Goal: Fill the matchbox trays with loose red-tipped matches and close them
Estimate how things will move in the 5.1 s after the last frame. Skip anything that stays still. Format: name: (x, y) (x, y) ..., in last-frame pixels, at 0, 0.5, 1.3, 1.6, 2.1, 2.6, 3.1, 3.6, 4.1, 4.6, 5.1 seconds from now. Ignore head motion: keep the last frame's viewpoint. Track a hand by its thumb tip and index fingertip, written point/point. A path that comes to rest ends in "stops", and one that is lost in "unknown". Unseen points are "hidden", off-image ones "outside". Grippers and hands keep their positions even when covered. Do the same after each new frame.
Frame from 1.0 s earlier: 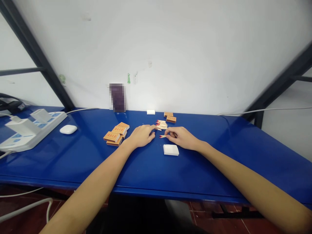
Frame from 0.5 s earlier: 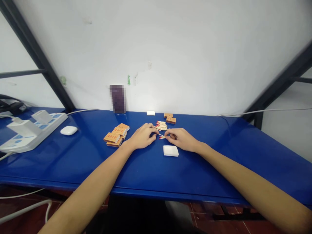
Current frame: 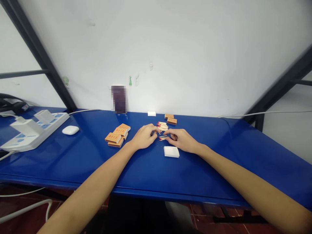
left hand: (155, 133)/(160, 133) (153, 133)/(156, 132) (155, 134)/(159, 131) (155, 134)/(159, 132) (153, 133)/(154, 126) (153, 133)/(156, 126) (153, 133)/(156, 127) (153, 133)/(156, 128) (154, 134)/(157, 130) (155, 134)/(156, 133) (159, 134)/(159, 135)
right hand: (166, 139)/(163, 137) (167, 139)/(165, 139) (170, 132)/(167, 133) (168, 135)/(161, 131) (166, 136)/(159, 130) (166, 137)/(160, 132) (166, 134)/(161, 131) (166, 135)/(161, 131) (166, 135)/(162, 132) (166, 135)/(162, 132) (165, 138)/(161, 133)

